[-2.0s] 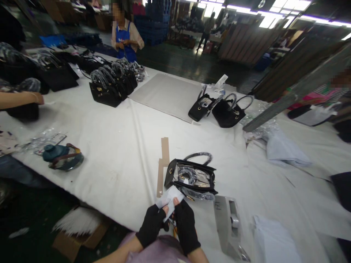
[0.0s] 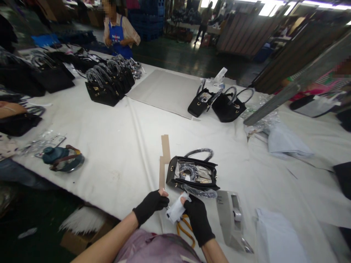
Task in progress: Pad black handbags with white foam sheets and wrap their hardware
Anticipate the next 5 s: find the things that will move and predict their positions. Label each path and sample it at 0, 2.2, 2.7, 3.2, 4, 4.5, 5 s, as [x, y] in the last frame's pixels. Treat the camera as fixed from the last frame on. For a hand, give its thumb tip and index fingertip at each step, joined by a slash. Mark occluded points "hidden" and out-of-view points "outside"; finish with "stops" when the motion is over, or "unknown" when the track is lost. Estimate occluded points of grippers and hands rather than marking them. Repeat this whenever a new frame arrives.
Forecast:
small white wrapping piece: [177, 208] [175, 211] [175, 209] [174, 214] [175, 213] [181, 210] [184, 212]
left hand: [166, 193]/[168, 198] [172, 188]/[184, 209] [176, 218]/[174, 222] unknown
right hand: [182, 198]/[182, 197] [181, 196]/[183, 203] [183, 194]/[183, 206] [183, 196]/[185, 207] [185, 197]/[183, 206] [185, 198]/[186, 206] [186, 200]/[186, 214]

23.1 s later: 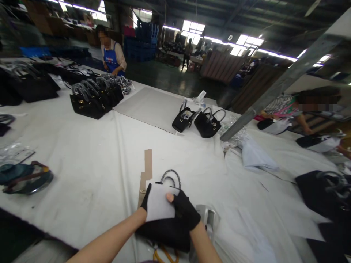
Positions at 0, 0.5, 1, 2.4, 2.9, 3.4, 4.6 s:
white foam sheet: hidden [163, 212] [170, 198] [169, 198] [169, 198] [169, 197] [168, 182]

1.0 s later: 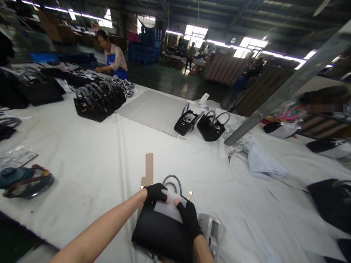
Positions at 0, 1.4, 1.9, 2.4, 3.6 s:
white foam sheet: [169, 206] [169, 206] [169, 206] [169, 205] [169, 188]
left hand: [169, 199]/[166, 198] [163, 199]/[164, 193] [162, 199]/[163, 197] [163, 197]/[164, 195] [164, 186]/[164, 186]
right hand: [177, 199]/[175, 199] [188, 189]/[182, 199] unknown

